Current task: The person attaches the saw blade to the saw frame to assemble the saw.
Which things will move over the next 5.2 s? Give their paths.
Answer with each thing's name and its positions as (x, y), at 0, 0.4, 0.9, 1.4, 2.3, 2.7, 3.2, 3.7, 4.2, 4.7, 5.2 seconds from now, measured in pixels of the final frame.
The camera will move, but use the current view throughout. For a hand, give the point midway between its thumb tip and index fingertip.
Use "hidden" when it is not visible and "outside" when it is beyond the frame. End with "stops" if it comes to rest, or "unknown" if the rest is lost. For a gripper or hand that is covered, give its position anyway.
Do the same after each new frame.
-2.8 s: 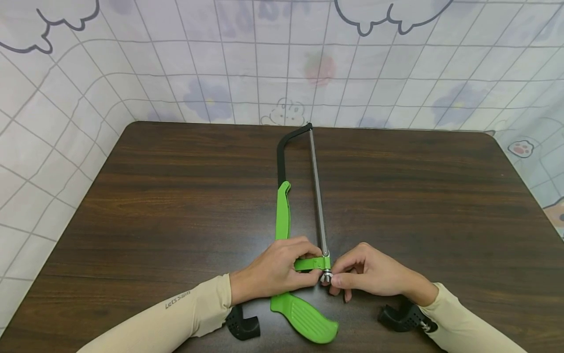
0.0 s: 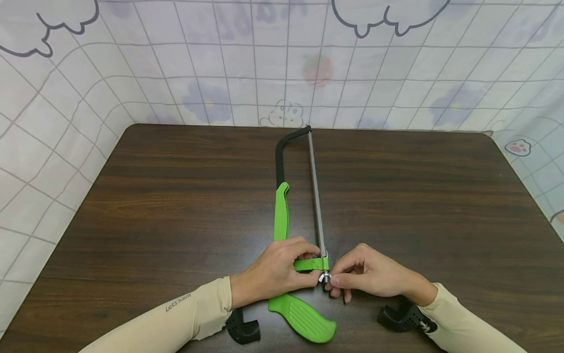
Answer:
right hand: (330, 282) (331, 283) (331, 283) (331, 283) (330, 281) (332, 273) (326, 244) (324, 246) stops

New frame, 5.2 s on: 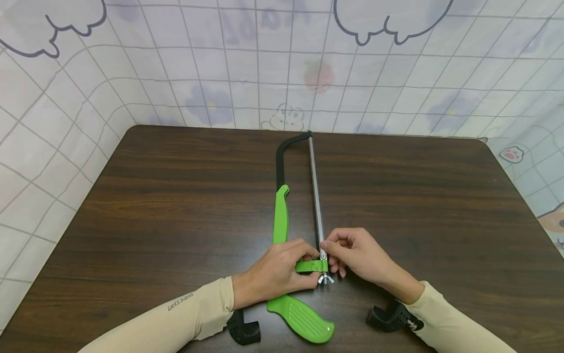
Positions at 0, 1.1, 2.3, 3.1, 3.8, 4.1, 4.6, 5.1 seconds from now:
right hand: (320, 249) (332, 278) (330, 285) stops

